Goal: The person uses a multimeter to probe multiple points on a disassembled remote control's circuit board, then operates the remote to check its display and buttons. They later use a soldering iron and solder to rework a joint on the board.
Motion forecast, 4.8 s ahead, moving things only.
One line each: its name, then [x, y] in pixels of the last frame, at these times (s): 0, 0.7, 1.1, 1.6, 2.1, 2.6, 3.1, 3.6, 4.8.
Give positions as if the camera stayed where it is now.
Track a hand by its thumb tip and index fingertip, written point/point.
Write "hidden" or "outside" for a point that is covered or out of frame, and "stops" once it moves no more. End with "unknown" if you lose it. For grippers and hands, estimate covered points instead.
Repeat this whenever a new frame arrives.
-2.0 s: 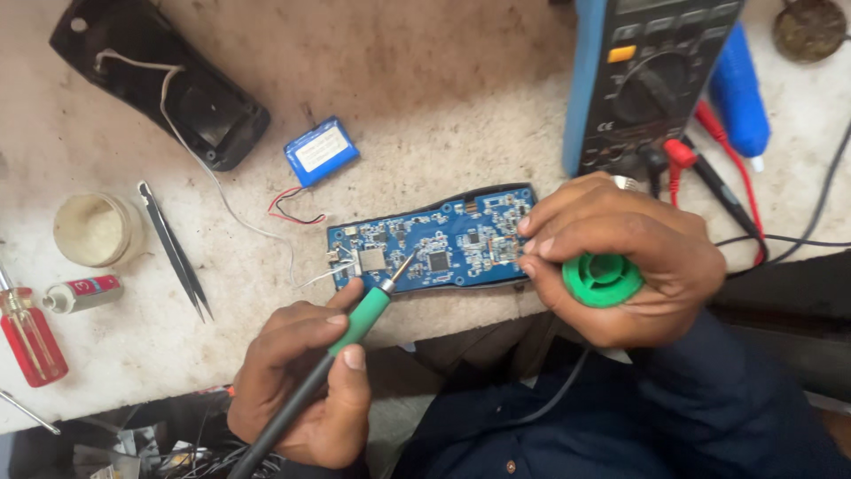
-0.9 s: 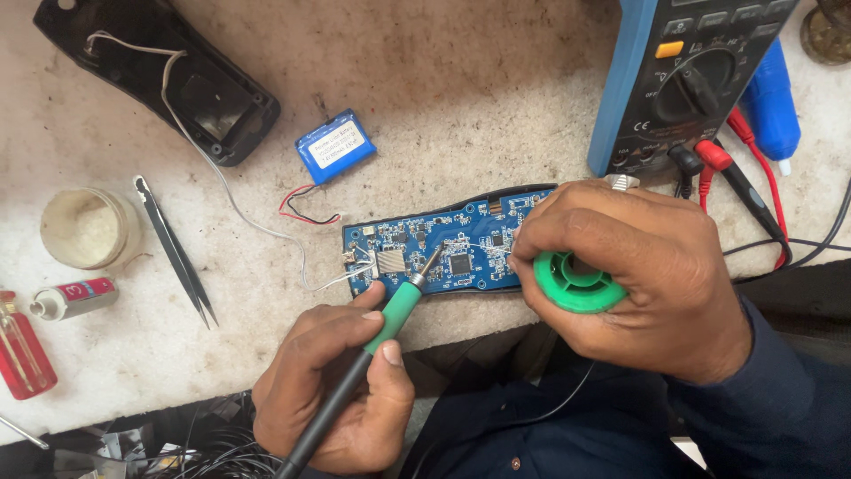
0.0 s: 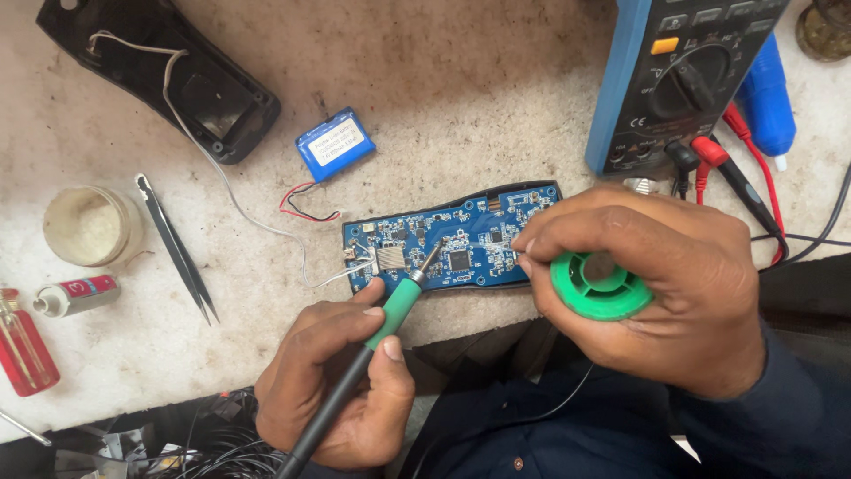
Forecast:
green solder wire spool: [601, 283] [570, 297] [556, 297] [549, 297] [544, 301] [536, 297] [599, 274] [591, 280] [584, 286]
right hand: [526, 269]/[540, 244] [495, 278]/[514, 260] [487, 278]/[508, 262] [488, 283]/[501, 266] [482, 283]/[500, 265] [480, 280]/[496, 261] [520, 257]/[540, 240] [514, 265]/[541, 255] [511, 274]/[535, 261]

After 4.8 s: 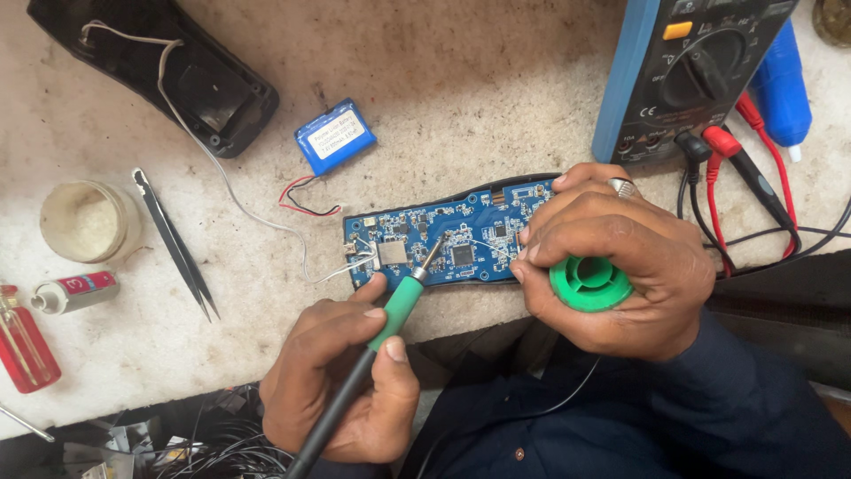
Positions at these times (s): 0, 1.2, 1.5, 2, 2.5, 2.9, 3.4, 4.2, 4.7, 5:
green-handled soldering iron: [391, 319] [394, 319] [396, 318] [383, 322] [394, 318] [365, 346] [370, 334] [329, 275] [359, 360] [359, 415]
green solder wire spool: [590, 281] [592, 280] [592, 281] [591, 282] [591, 283] [606, 295] [560, 236] [613, 301] [626, 361] [611, 381]
blue circuit board in black remote shell: [453, 237] [453, 237] [453, 237] [453, 237] [453, 237] [453, 237] [449, 233] [439, 241] [432, 247] [432, 247]
left hand: [392, 335]/[373, 311] [397, 335]/[375, 310] [394, 333]/[377, 308] [382, 340]/[363, 313] [393, 336]/[375, 312] [361, 359]/[329, 325] [451, 315]/[419, 311] [453, 336]/[391, 264] [480, 372]/[437, 364] [462, 418]/[447, 397]
right hand: [515, 269]/[540, 255] [515, 266]/[540, 253] [515, 267]/[540, 253] [516, 270]/[538, 255] [516, 268]/[541, 254] [513, 278]/[544, 258] [505, 247]/[515, 220] [534, 301]/[558, 285] [530, 369]/[569, 338] [513, 377]/[551, 356]

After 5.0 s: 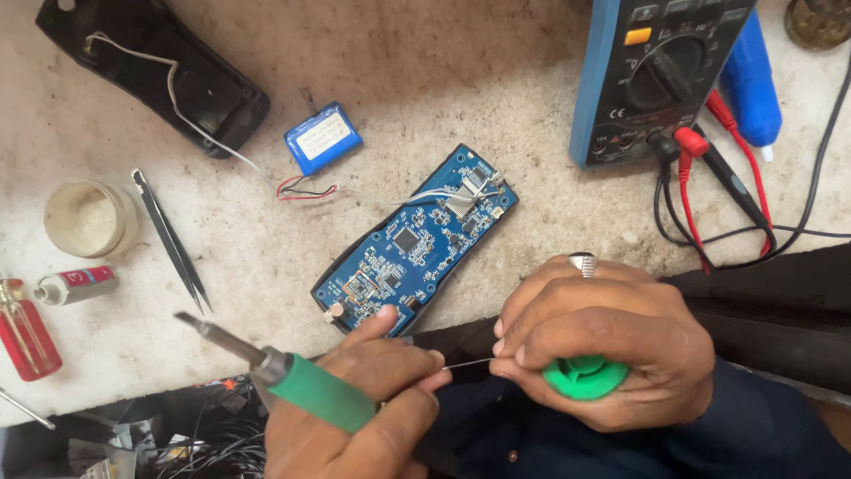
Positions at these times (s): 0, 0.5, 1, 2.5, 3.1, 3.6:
green-handled soldering iron: [343, 406] [326, 394] [389, 363] [392, 353] stops
green solder wire spool: [585, 374] [581, 299] [557, 301] stops
left hand: [444, 410]/[428, 389] [348, 395]/[325, 353] [398, 382]/[369, 355] [399, 367]/[373, 348] stops
right hand: [493, 371]/[527, 349] [495, 291]/[527, 274] [482, 286]/[506, 273] [476, 282]/[501, 272] [482, 283]/[508, 272] [481, 282]/[507, 275]

